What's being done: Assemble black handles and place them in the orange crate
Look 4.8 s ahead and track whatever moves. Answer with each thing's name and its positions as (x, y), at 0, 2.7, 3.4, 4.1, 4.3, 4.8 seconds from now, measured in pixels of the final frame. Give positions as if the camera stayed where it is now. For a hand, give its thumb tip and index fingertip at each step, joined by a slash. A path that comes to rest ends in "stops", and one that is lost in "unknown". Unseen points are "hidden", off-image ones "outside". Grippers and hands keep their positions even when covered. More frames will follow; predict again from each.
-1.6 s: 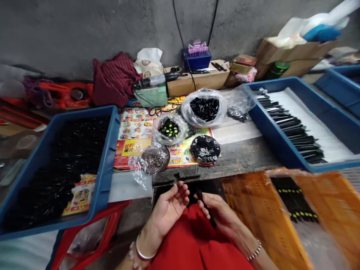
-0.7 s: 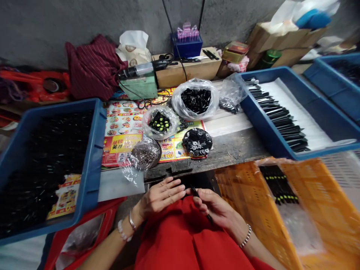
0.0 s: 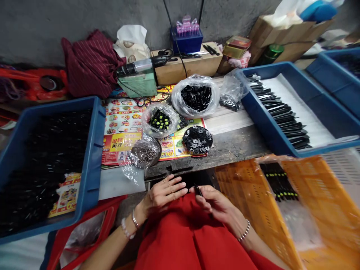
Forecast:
long black plastic handle: (203, 200) (203, 191) (201, 191) (217, 111) (219, 114) (218, 158)
right hand: (202, 193)/(192, 193) (198, 182)/(191, 186) (196, 183)/(190, 188) (215, 112)/(210, 111) (215, 114)/(210, 114) (213, 148)/(207, 154)

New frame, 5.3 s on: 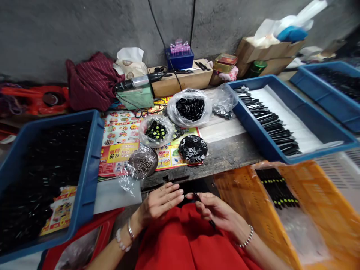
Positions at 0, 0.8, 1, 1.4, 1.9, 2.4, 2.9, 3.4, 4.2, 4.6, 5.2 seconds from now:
long black plastic handle: (205, 211) (203, 206) (203, 204) (198, 205) (199, 205) (202, 205) (207, 200) (209, 200) (209, 196) (201, 200) (199, 203)
small black plastic clip piece: hidden hidden hidden hidden hidden hidden hidden hidden (182, 128) (189, 186) (184, 183)
left hand: (176, 205)/(184, 199) (178, 205)/(186, 198) (177, 191)/(183, 189) (186, 194)/(190, 194) (177, 175)/(182, 175) (156, 136)/(160, 131) (154, 132)/(160, 131) (179, 108)/(184, 106) (184, 125)/(185, 124) (194, 194)/(198, 182) (185, 181)/(185, 178)
right hand: (201, 200)/(191, 198) (201, 200)/(192, 200) (198, 195)/(190, 195) (192, 197)/(188, 203) (192, 196)/(189, 204) (198, 194)/(192, 196) (204, 190)/(199, 190) (204, 187)/(196, 192) (204, 186)/(196, 191) (197, 191)/(190, 197) (195, 195)/(189, 197)

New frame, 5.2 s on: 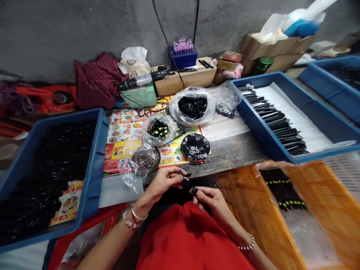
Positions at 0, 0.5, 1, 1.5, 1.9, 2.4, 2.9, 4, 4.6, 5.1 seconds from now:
long black plastic handle: (200, 200) (198, 197) (199, 202) (195, 203) (194, 205) (190, 206) (198, 196) (200, 196) (200, 196) (200, 199)
small black plastic clip piece: (185, 180) (188, 184) (189, 189) (186, 195) (186, 199) (182, 198) (192, 179) (194, 181) (194, 181) (193, 184)
left hand: (186, 178)/(186, 175) (190, 183)/(190, 183) (189, 188)/(191, 189) (186, 198)/(192, 194) (185, 202)/(190, 200) (173, 191)/(178, 183) (147, 162)/(148, 162) (146, 162)/(147, 161) (159, 174)/(159, 171) (185, 188)/(183, 186)
right hand: (196, 192)/(190, 194) (194, 193)/(189, 195) (194, 196)/(188, 199) (190, 196)/(187, 204) (189, 199)/(190, 213) (187, 200)/(187, 211) (196, 184)/(194, 190) (197, 185)/(190, 187) (197, 184)/(189, 187) (196, 186)/(189, 190)

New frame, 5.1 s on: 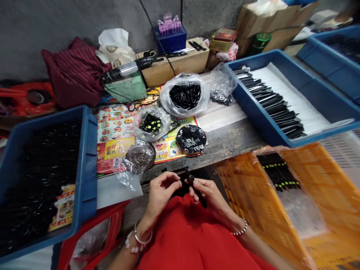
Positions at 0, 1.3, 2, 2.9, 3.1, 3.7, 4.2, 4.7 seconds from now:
long black plastic handle: (197, 192) (196, 191) (192, 189) (190, 190) (190, 190) (189, 193) (195, 198) (194, 202)
small black plastic clip piece: (190, 178) (187, 178) (184, 181) (182, 181) (182, 182) (183, 187) (187, 191) (188, 196)
left hand: (181, 183)/(180, 181) (177, 181)/(179, 184) (180, 184)/(183, 187) (180, 188)/(185, 190) (181, 190)/(187, 191) (181, 186)/(182, 181) (185, 190)/(188, 189) (186, 192)/(189, 193)
right hand: (193, 180)/(186, 184) (190, 183)/(185, 188) (187, 186)/(179, 183) (185, 190)/(178, 183) (185, 191)/(178, 186) (186, 193)/(180, 197) (189, 193)/(190, 203) (190, 198)/(193, 207)

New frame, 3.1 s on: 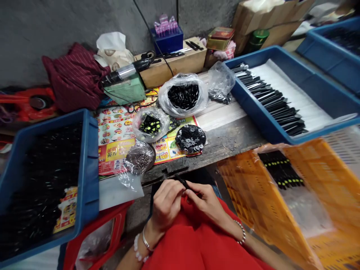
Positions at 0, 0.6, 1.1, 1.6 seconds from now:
long black plastic handle: (190, 190) (189, 193) (195, 198) (195, 202)
small black plastic clip piece: (182, 182) (183, 187) (187, 191) (188, 196)
left hand: (181, 190)/(186, 191) (181, 186)/(182, 181) (184, 190)/(188, 189) (186, 192)/(189, 193)
right hand: (185, 191)/(178, 186) (186, 193)/(181, 197) (189, 193)/(190, 203) (190, 198)/(194, 207)

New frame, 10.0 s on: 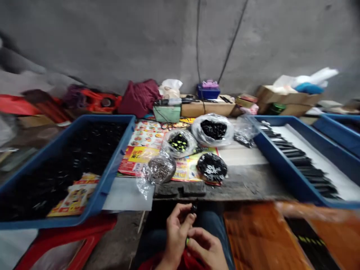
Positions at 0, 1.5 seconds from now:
long black plastic handle: (190, 229) (208, 226)
small black plastic clip piece: (194, 208) (212, 216)
left hand: (195, 214)/(192, 209) (209, 220)/(209, 218)

